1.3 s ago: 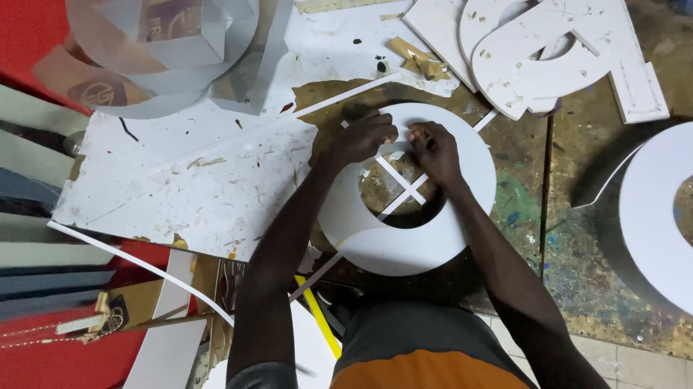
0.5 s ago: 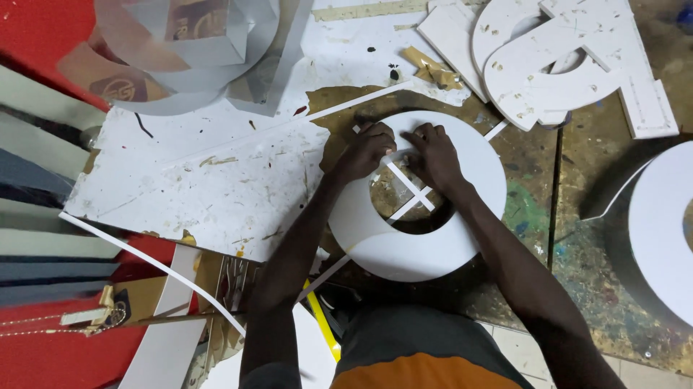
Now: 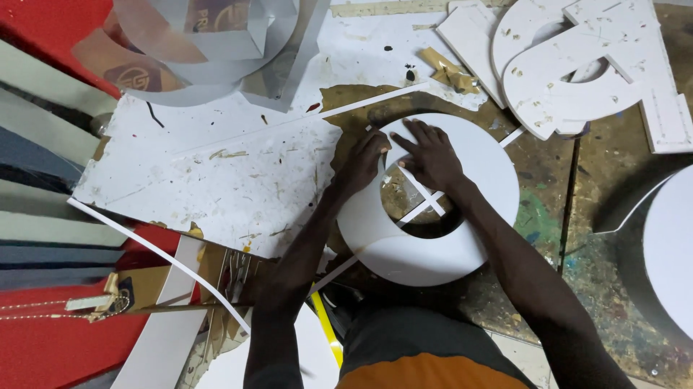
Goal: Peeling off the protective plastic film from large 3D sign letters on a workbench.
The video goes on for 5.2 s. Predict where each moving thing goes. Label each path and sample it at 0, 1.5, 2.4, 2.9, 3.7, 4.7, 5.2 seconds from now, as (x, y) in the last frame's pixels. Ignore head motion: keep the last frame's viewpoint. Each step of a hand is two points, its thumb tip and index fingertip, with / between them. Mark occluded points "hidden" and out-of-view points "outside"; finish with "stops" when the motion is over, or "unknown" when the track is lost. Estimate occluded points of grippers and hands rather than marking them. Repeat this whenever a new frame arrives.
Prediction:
crumpled strip of brown film: hidden (368, 202) (351, 224) (335, 236) (400, 203) (397, 239) (401, 240)
left hand: (384, 147)/(390, 150) (358, 197)/(365, 192) (336, 221)/(338, 219) (311, 233)/(320, 230) (384, 214)/(382, 194) (367, 209)/(369, 209) (366, 211)/(368, 214)
right hand: (396, 165)/(391, 135) (370, 195)/(356, 177) (362, 201)/(353, 176) (359, 201)/(352, 177) (415, 167)/(407, 164) (389, 220)/(386, 215) (386, 218)/(384, 210)

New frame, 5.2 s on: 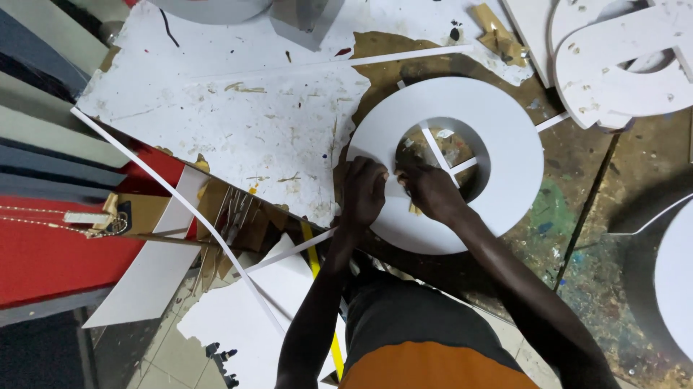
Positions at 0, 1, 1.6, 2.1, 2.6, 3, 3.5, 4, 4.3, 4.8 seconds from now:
crumpled strip of brown film: (415, 209) (410, 201) hidden hidden (404, 176) (396, 171) (397, 181) (445, 173) (429, 177) (402, 187)
left hand: (386, 172)/(387, 176) (384, 172)/(386, 177) (387, 172)/(388, 175) (383, 173)/(384, 173) (381, 172)/(386, 175) (374, 174)/(387, 174) (372, 178)/(388, 176) (371, 170)/(381, 167) (419, 201)/(420, 154) (397, 162)/(391, 157)
right hand: (405, 183)/(404, 175) (403, 188)/(400, 179) (402, 181)/(406, 184) (394, 183)/(401, 176) (402, 191)/(402, 173) (401, 187)/(397, 169) (404, 196)/(394, 180) (447, 175)/(439, 163) (453, 164)/(439, 158) (408, 196)/(408, 194)

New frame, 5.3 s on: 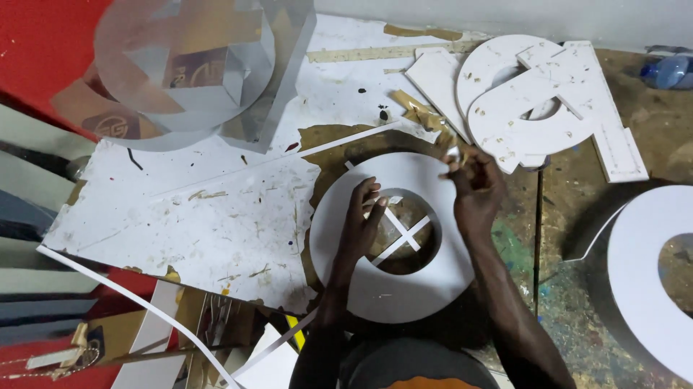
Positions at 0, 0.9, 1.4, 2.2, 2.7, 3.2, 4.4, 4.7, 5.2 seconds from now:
white 3D letter O: (393, 236) (428, 218) (593, 239) outside outside outside stops
3D letter t: (200, 32) (200, 32) (200, 32) (200, 32) (200, 32) (200, 32) (200, 32) (200, 32) (188, 15)
crumpled strip of brown film: (448, 149) (500, 71) stops
left hand: (383, 199)/(373, 180) (368, 220)/(337, 188) (509, 241)/(477, 210) (691, 277)/(639, 238) outside/(641, 233) (574, 282)/(556, 263) (313, 213)/(311, 197) (226, 142)/(222, 131) (228, 145)/(234, 130)
right hand: (450, 163)/(464, 147) (523, 222)/(538, 187) outside outside outside (632, 295)/(624, 281) (305, 219)/(297, 210) (249, 112)/(249, 106) (235, 79)/(245, 70)

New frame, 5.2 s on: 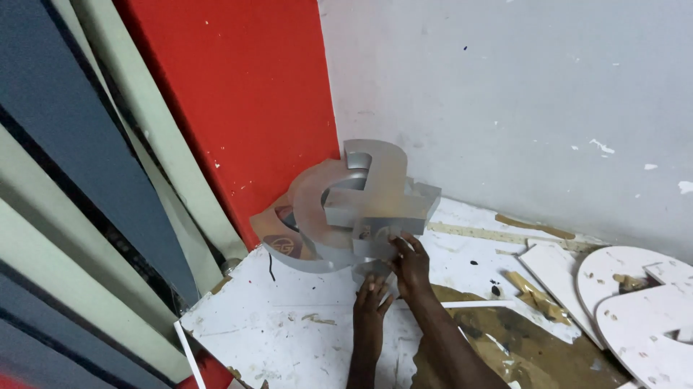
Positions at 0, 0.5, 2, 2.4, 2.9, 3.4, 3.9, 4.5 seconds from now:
3D letter t: (381, 197) (435, 320) outside stops
left hand: (371, 286)/(373, 274) outside (582, 374)/(577, 380) outside outside/(567, 363) (575, 381)/(582, 366) (574, 386)/(576, 358) outside/(603, 388)
right hand: (394, 239)/(400, 234) (530, 341)/(526, 333) outside/(605, 373) outside/(624, 388) outside/(588, 374) (597, 388)/(585, 380) outside/(575, 374) outside

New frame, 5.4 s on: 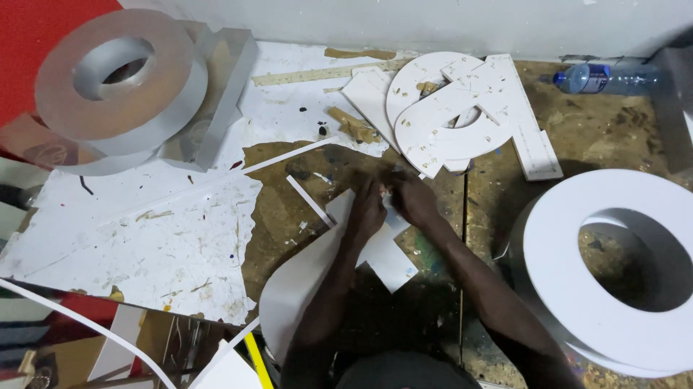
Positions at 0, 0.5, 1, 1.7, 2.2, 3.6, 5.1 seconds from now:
curled scrap of brown film: hidden hidden hidden hidden (382, 200) (448, 178) (448, 178)
left hand: (380, 195)/(382, 193) (380, 197)/(383, 195) (380, 196)/(386, 188) (383, 197)/(383, 197) (371, 184)/(378, 189) (397, 261)/(403, 237) (397, 256)/(402, 244)
right hand: (392, 194)/(386, 187) (391, 195)/(389, 187) (395, 194)/(389, 180) (384, 200)/(387, 193) (384, 202)/(383, 202) (408, 244)/(401, 244) (407, 260)/(403, 250)

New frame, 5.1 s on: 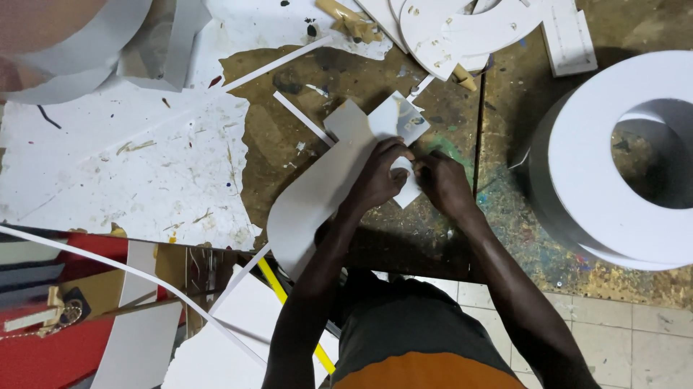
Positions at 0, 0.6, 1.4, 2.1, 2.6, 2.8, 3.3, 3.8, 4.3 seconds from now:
flat piece of brown film: hidden hidden hidden (395, 185) (412, 180) (408, 170) (375, 146) (373, 143) (370, 141)
left hand: (406, 174)/(413, 160) (406, 175)/(412, 162) (401, 168)/(408, 161) (401, 198)/(405, 182) (411, 184)/(403, 180) (406, 174)/(398, 172) (360, 147)/(358, 152) (356, 142)/(356, 147) (355, 141)/(357, 141)
right hand: (418, 177)/(413, 167) (424, 179)/(414, 167) (405, 214)/(405, 208) (414, 198)/(411, 187) (440, 177)/(439, 170) (442, 177)/(447, 166) (415, 193)/(411, 181) (400, 195)/(404, 195) (399, 204)/(402, 201)

